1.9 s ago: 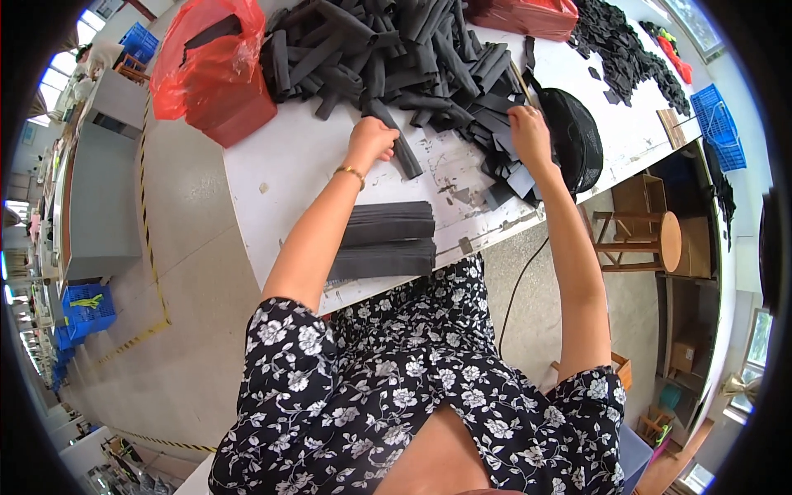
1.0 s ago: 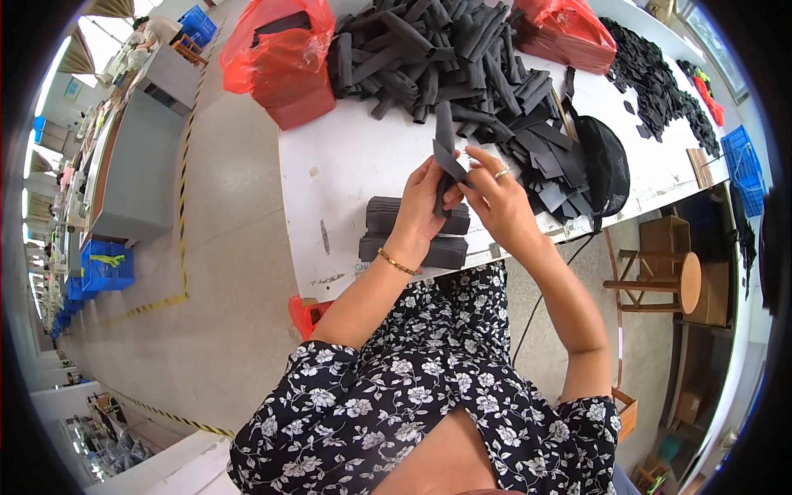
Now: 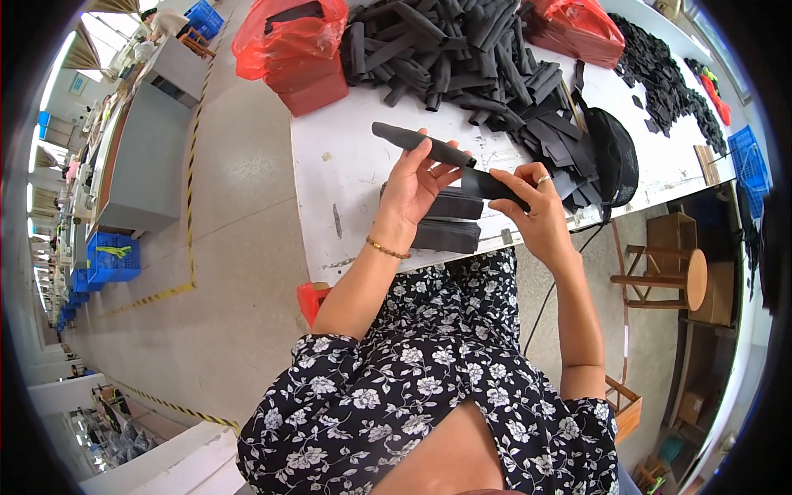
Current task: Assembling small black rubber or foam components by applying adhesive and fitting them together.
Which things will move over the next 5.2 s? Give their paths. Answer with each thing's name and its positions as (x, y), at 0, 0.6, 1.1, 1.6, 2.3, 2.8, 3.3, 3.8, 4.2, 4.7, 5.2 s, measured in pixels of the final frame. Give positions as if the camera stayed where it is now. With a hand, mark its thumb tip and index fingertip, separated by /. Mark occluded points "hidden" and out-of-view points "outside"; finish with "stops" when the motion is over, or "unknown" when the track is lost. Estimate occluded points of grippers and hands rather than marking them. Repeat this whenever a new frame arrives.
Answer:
dark gray fabric sleeve: (423, 145) (426, 151) (423, 150) (390, 138) (399, 151) (414, 154) (421, 160) (438, 179) (439, 172) (438, 172) (417, 189)
flat black insert strip: (495, 187) (489, 179) (502, 171) (483, 193) hidden hidden hidden hidden hidden hidden hidden
left hand: (432, 146)/(429, 132) (440, 147)/(434, 141) (451, 152)/(430, 135) (451, 148)/(467, 137) (445, 155)/(471, 156) (428, 137)/(451, 130) (424, 145)/(455, 141) (392, 161)/(399, 151) (393, 159)/(400, 148) (386, 160)/(391, 151) (363, 172)/(367, 172)
right hand: (494, 206)/(494, 175) (501, 191)/(498, 172) (508, 183)/(505, 165) (474, 207)/(491, 170) (466, 201)/(469, 187) (489, 198)/(492, 191) (487, 198)/(488, 192) (510, 219)/(503, 208) (501, 205)/(507, 193) (493, 168)/(494, 168) (466, 193)/(471, 176)

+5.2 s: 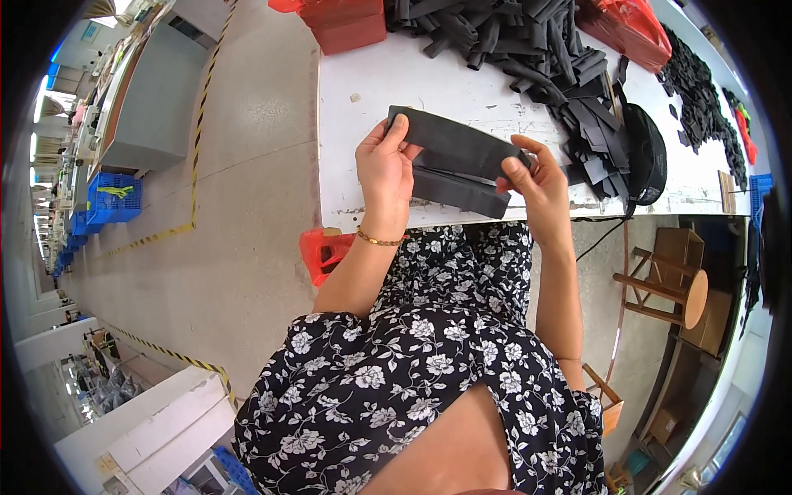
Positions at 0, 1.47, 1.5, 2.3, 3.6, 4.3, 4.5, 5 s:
dark gray fabric sleeve: (458, 142) (460, 193) (461, 194) hidden hidden hidden hidden hidden
stack of finished black strips: (455, 193) (455, 193) (455, 193) (458, 194) (452, 205) (450, 198) (459, 120) (456, 135)
left hand: (401, 116)/(405, 117) (431, 189)/(423, 185) (445, 197)/(439, 192) (464, 201)/(466, 195) (445, 219)/(449, 174) (439, 214)/(444, 170) (441, 148)/(448, 87) (435, 167)/(445, 104)
right hand: (510, 156)/(514, 141) (494, 199)/(511, 182) (493, 197)/(509, 178) (467, 165)/(474, 146) (457, 228)/(465, 170) (466, 221)/(467, 162) (474, 149)/(470, 79) (448, 92)/(473, 43)

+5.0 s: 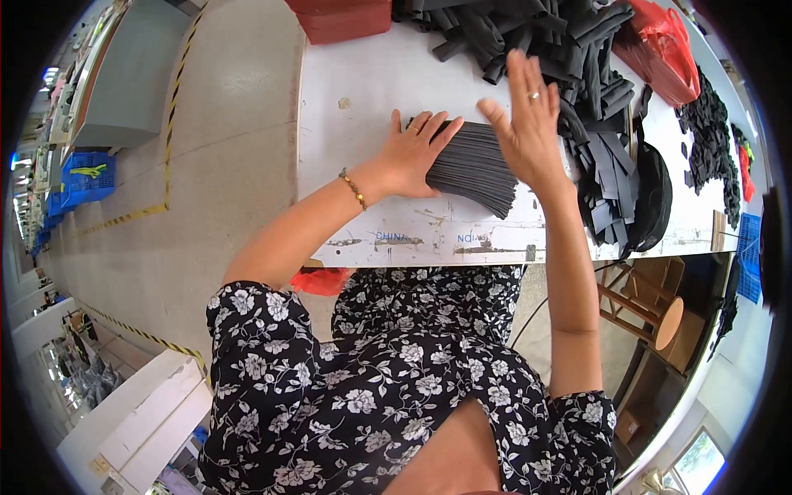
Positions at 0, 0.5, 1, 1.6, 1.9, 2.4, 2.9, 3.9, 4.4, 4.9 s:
stack of finished black strips: (468, 163) (447, 154) (358, 60) (362, 63) (371, 62) (362, 74) stops
heap of dark gray fabric sleeves: (532, 37) (532, 37) (532, 37) (532, 37) (532, 37) (515, 12) (506, 50) (491, 57) (533, 61) (527, 67)
pile of flat black insert strips: (606, 179) (606, 179) (606, 179) (606, 179) (606, 179) (606, 179) (606, 179) (606, 179) (606, 179) (621, 188)
left hand: (437, 190)/(460, 122) (425, 175)/(436, 109) (371, 108)/(368, 65) (370, 108)/(385, 77) (383, 101)/(387, 62) (459, 137)/(464, 81) (501, 33)/(475, 5) (430, 186)/(420, 164) (463, 204)/(457, 181) (471, 208)/(461, 186)
right hand: (470, 118)/(511, 61) (456, 188)/(461, 116) (396, 84)/(381, 31) (415, 107)/(414, 52) (475, 135)/(484, 103) (571, 17)/(626, 21) (507, 116)/(555, 100) (590, 96)/(605, 94) (636, 119)/(636, 111) (561, 165)/(585, 147)

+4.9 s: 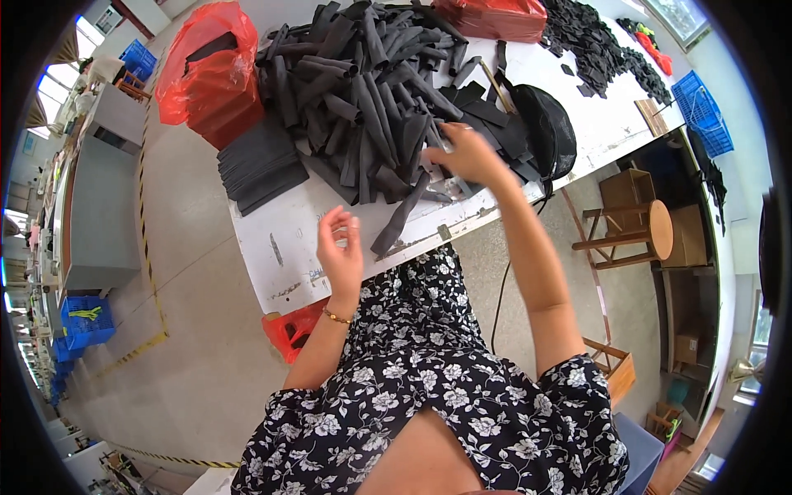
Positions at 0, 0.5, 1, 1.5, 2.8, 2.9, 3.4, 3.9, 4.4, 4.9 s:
pile of flat black insert strips: (495, 136) (489, 147) (488, 150) (484, 152) (488, 160) (484, 161) (481, 151) stops
dark gray fabric sleeve: hidden hidden hidden (441, 105) (441, 105) (433, 104) (447, 99) (349, 150) (337, 177) (309, 196)
flat black insert strip: hidden hidden hidden hidden hidden hidden hidden (452, 171) (383, 191) (425, 201)
left hand: (359, 221)/(345, 209) (426, 145)/(432, 115) (437, 134)/(441, 120) (442, 163)/(438, 139) (420, 145)/(415, 135) (414, 149)/(410, 139) (422, 122)/(417, 124) (341, 146)/(365, 147) (360, 186)/(372, 172) (345, 184)/(349, 179)
right hand: (427, 151)/(446, 125) (457, 120)/(458, 103) (459, 140)/(458, 123) (457, 109)/(470, 101) (469, 129)/(467, 110) (473, 120)/(475, 95) (460, 178)/(449, 165) (469, 179)/(461, 169) (413, 205)/(389, 184) (428, 222)/(426, 192)

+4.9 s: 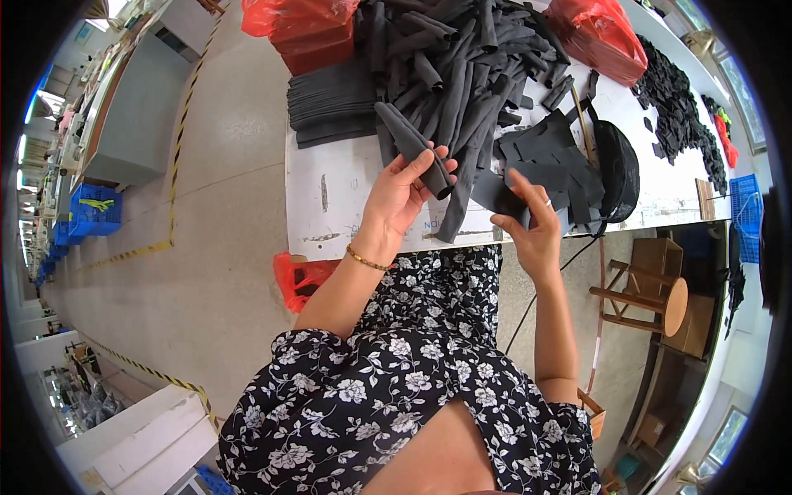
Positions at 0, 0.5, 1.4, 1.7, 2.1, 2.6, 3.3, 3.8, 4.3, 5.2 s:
dark gray fabric sleeve: (413, 148) (429, 156) (404, 154) (390, 152) (393, 153) (398, 162) (406, 163) (410, 167) (411, 165) (374, 206)
flat black insert strip: (500, 196) (487, 195) (471, 203) (458, 204) (460, 198) hidden hidden hidden hidden hidden
left hand: (428, 150)/(431, 147) (443, 152)/(449, 155) (454, 164)/(468, 159) (434, 157)/(452, 156) (438, 159)/(457, 152) (434, 158)/(455, 155) (392, 134)/(415, 126) (396, 142)/(419, 134) (366, 135)/(389, 127) (437, 196)/(426, 192)
right hand: (495, 217)/(505, 187) (501, 212)/(494, 190) (472, 221)/(477, 201) (458, 219)/(464, 201) (465, 214)/(470, 205) (471, 212)/(472, 204) (469, 218)/(470, 209) (470, 214)/(474, 201) (475, 186)/(475, 182) (519, 187)/(525, 177)

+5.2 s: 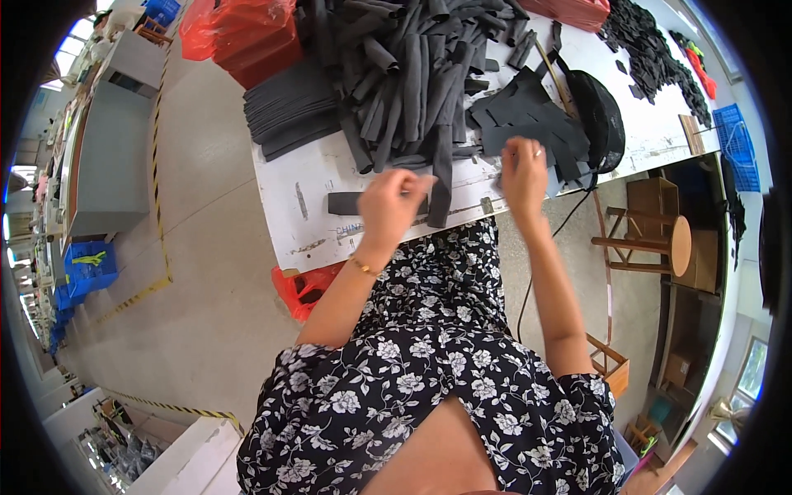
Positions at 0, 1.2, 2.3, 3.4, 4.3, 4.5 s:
dark gray fabric sleeve: (441, 179) (379, 144) (385, 146) (359, 161) (381, 165) (385, 169)
flat black insert strip: (505, 141) (470, 154) (471, 158) hidden hidden hidden
left hand: (418, 181)/(405, 179) (378, 141)/(381, 137) (390, 138)/(402, 131) (390, 135)/(418, 123) (344, 148)/(356, 138) (344, 155)/(356, 142)
right hand: (501, 156)/(505, 145) (479, 174)/(476, 141) (493, 180)/(473, 149) (455, 186)/(453, 177) (469, 187)/(464, 177) (472, 191)/(466, 182)

